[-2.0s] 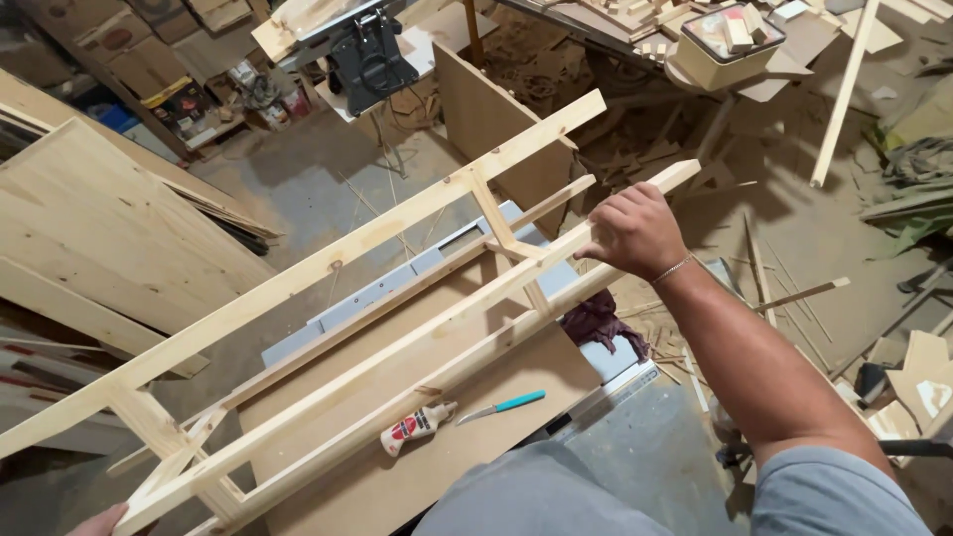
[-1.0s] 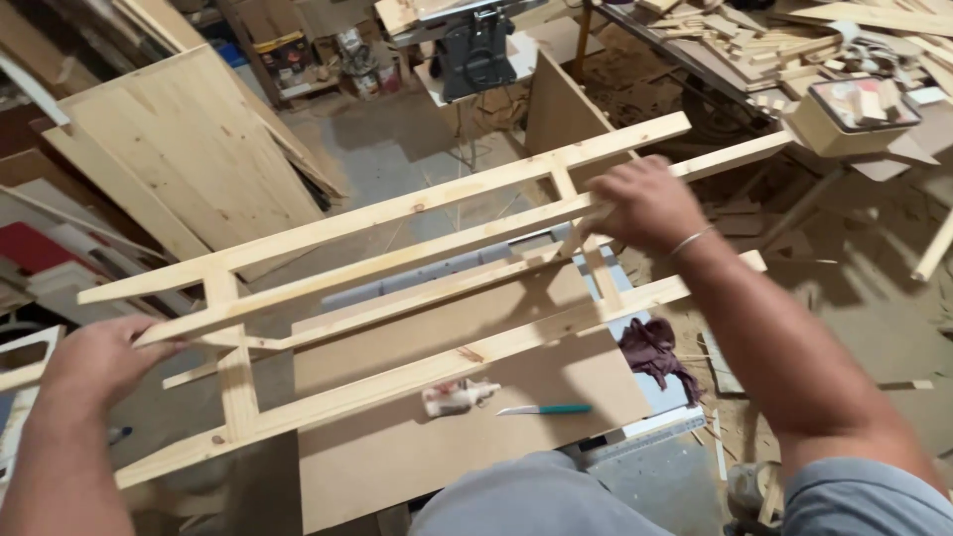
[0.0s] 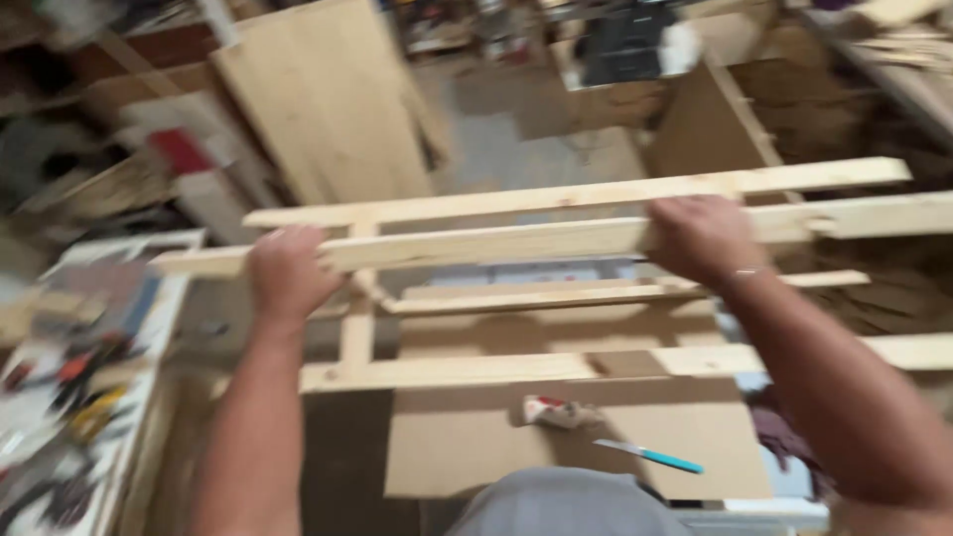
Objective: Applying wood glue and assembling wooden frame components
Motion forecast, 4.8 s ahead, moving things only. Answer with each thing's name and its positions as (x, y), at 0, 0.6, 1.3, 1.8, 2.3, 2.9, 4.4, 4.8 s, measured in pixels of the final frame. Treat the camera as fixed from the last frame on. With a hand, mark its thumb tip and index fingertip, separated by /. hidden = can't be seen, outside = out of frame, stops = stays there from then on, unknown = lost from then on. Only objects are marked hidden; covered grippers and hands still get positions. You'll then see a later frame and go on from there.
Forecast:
pine frame with X-shaped braces: (536, 286) (546, 308) stops
long notched pine slat: (543, 241) (545, 281) (567, 321) (563, 384) (561, 387) (564, 389) (562, 515) outside
white glue bottle: (557, 411) (557, 411) (514, 459) (574, 353) (591, 359) stops
left hand: (339, 266)/(322, 254) (369, 303)/(309, 298) (350, 317)/(311, 333) (345, 360)/(312, 393) (319, 385)/(317, 386) (340, 387)/(346, 360) (375, 524)/(359, 512) (380, 524)/(368, 518)
right hand: (657, 237)/(662, 228) (623, 307)/(632, 262) (523, 473)/(509, 441) (570, 357)/(578, 347) (560, 452)/(578, 461) (653, 371)/(634, 350) (595, 471)/(574, 449) (628, 474)/(598, 460)

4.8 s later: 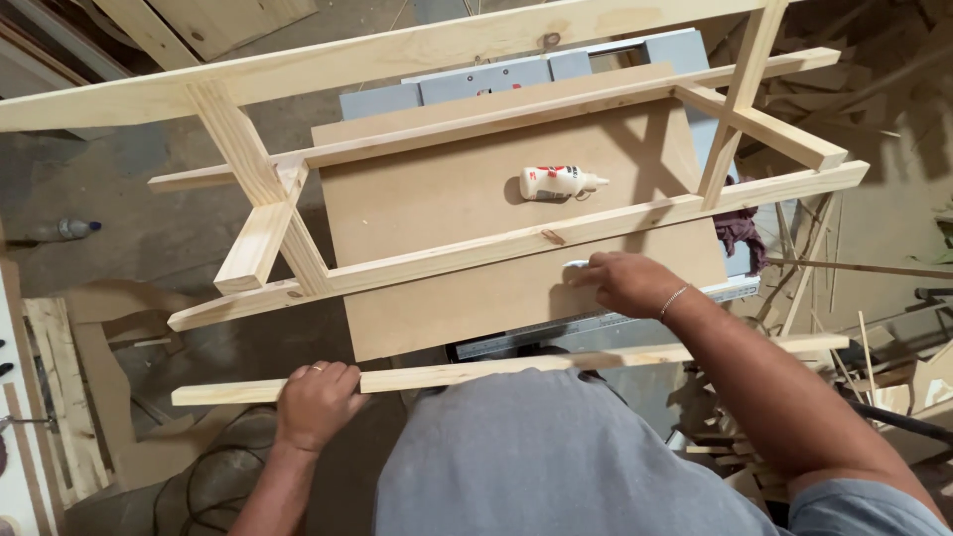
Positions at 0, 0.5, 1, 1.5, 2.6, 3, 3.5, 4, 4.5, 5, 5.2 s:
long notched pine slat: (521, 366) (549, 363) (561, 360) (561, 359) (577, 318) (577, 302) (574, 300) (586, 288) (593, 286) (571, 295) (571, 295)
white glue bottle: (558, 182) (558, 182) (558, 182) (558, 182) (558, 182) (543, 159) (789, 326) (811, 340) (849, 372) (791, 368) (741, 359)
left hand: (361, 389)/(347, 389) (365, 384)/(355, 385) (389, 380)/(371, 377) (395, 387)/(377, 391) (380, 378)/(357, 381) (415, 344)/(393, 342) (410, 339)/(399, 338) (426, 343)/(401, 340) (410, 356)/(380, 335) (310, 319)/(264, 292) (303, 298)/(267, 285)
right hand: (604, 289)/(571, 283) (595, 299)/(598, 301) (486, 269)/(497, 263) (367, 249)/(362, 241) (495, 202)/(490, 157) (534, 181)/(531, 145) (799, 299)/(793, 284) (832, 335)/(817, 310) (886, 372)/(862, 337) (797, 343)/(795, 328) (750, 338)/(739, 320)

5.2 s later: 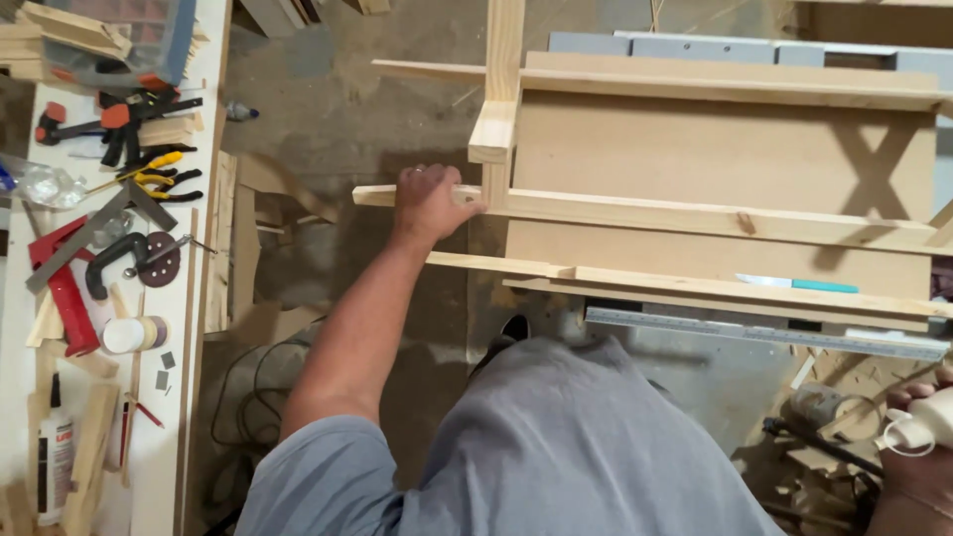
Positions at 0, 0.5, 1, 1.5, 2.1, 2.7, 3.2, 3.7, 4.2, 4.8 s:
long notched pine slat: (737, 292) (737, 292) (755, 297) (754, 296) (795, 298) (813, 307) (841, 308) (895, 317) (912, 316) (908, 304)
white glue bottle: (926, 421) (923, 490) outside (941, 354) (950, 344) (882, 325) (746, 342) (736, 344) (737, 353) (722, 353)
left hand: (484, 207)/(455, 185) (478, 234)/(470, 214) (497, 279)/(474, 265) (517, 285)/(508, 266) (532, 302)/(509, 294) (580, 316)/(550, 304) (587, 322)/(557, 311) (605, 326)/(578, 305) stops
right hand: outside/(952, 376) (816, 508)/(845, 457) (950, 427)/outside (816, 381)/(864, 350) (842, 373)/(881, 351) (858, 354)/(865, 332) (681, 376)/(762, 354) (665, 378)/(749, 367) (657, 380)/(743, 371) (657, 379)/(737, 359)

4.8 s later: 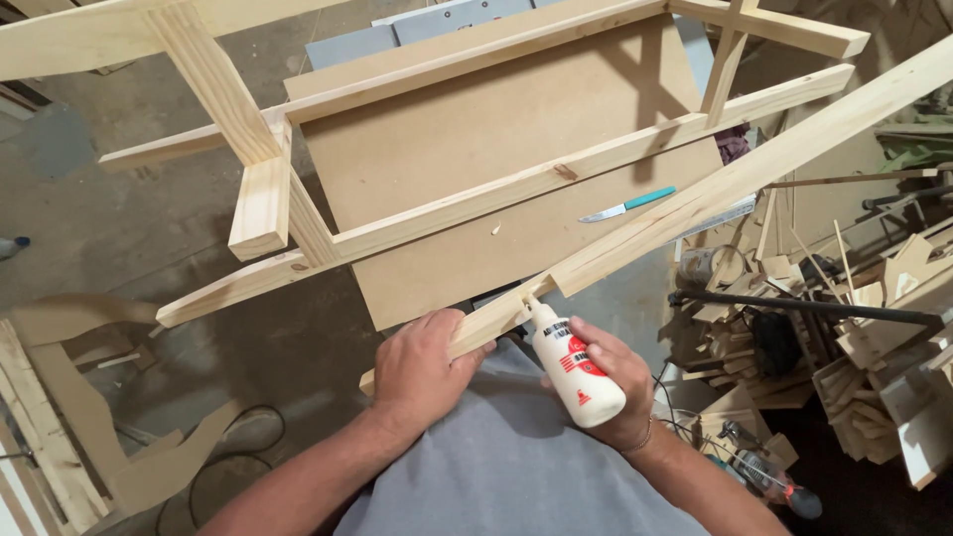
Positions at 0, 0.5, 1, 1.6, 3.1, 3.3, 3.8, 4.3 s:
long notched pine slat: (715, 192) (717, 187) (727, 192) (727, 196) (640, 212) (637, 215) (660, 199) (624, 184)
white glue bottle: (573, 369) (611, 325) (619, 321) (623, 313) (522, 129) stops
left hand: (486, 348)/(457, 334) (489, 350)/(460, 332) (494, 353)/(464, 330) (492, 353)/(464, 328) (424, 372)/(400, 366) (427, 362)/(397, 353) (437, 355)/(410, 355) (426, 355)/(396, 355)
right hand: (545, 384)/(596, 345) (605, 351)/(630, 310) (621, 333)/(630, 304) (654, 318)/(628, 299) (507, 210)/(499, 174) (565, 357)/(563, 351) (484, 269)/(509, 209) (487, 270)/(497, 225)

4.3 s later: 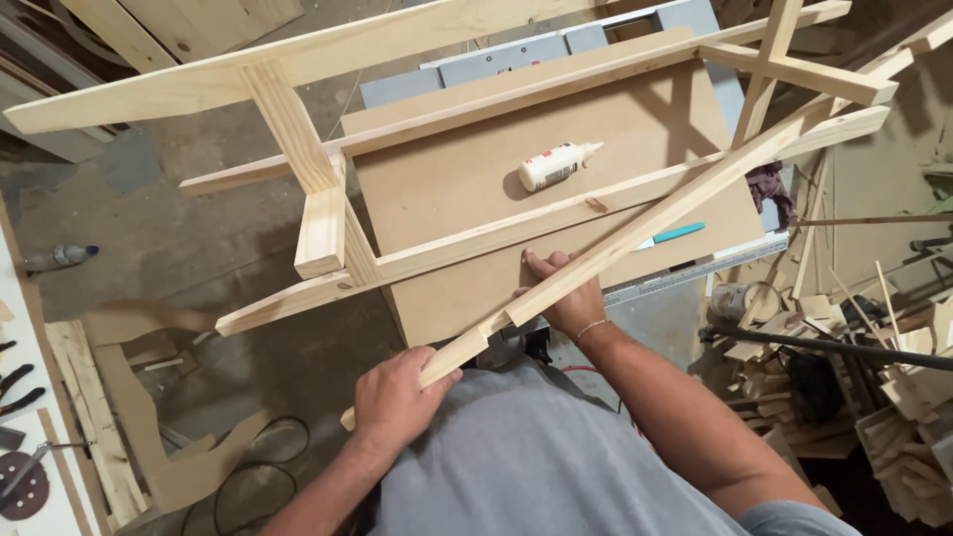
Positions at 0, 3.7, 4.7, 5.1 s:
long notched pine slat: (655, 220) (568, 293) (651, 301) (673, 285)
left hand: (458, 375)/(429, 374) (340, 417)/(323, 413) (409, 427)/(385, 421) (413, 416)/(388, 408)
right hand: (518, 297)/(530, 254) (737, 282)/(740, 298) (519, 322)/(531, 310) (561, 310)/(553, 306)

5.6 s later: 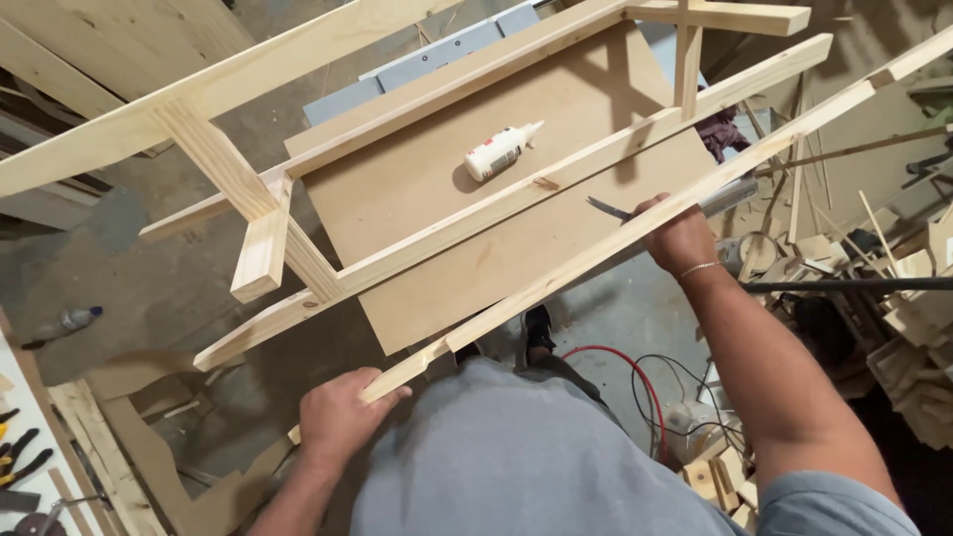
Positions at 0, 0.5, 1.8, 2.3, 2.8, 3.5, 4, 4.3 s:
long notched pine slat: (633, 231) (682, 234) (633, 246) (632, 242) (618, 250) (590, 229) stops
teal-handled knife: (625, 216) (693, 329) (625, 407) (506, 387) (498, 381) (494, 377) stops
left hand: (409, 390)/(374, 397) (467, 379)/(447, 379) (458, 397)/(437, 395) (428, 373)/(403, 366) (423, 369)/(395, 365) (418, 365)/(394, 366) stops
right hand: (646, 221)/(632, 222) (696, 331)/(694, 329) (620, 418)/(613, 402) (515, 409)/(508, 391) (504, 399)/(500, 381) (495, 401)/(495, 381) (488, 402)/(482, 379) (493, 397)/(491, 377)

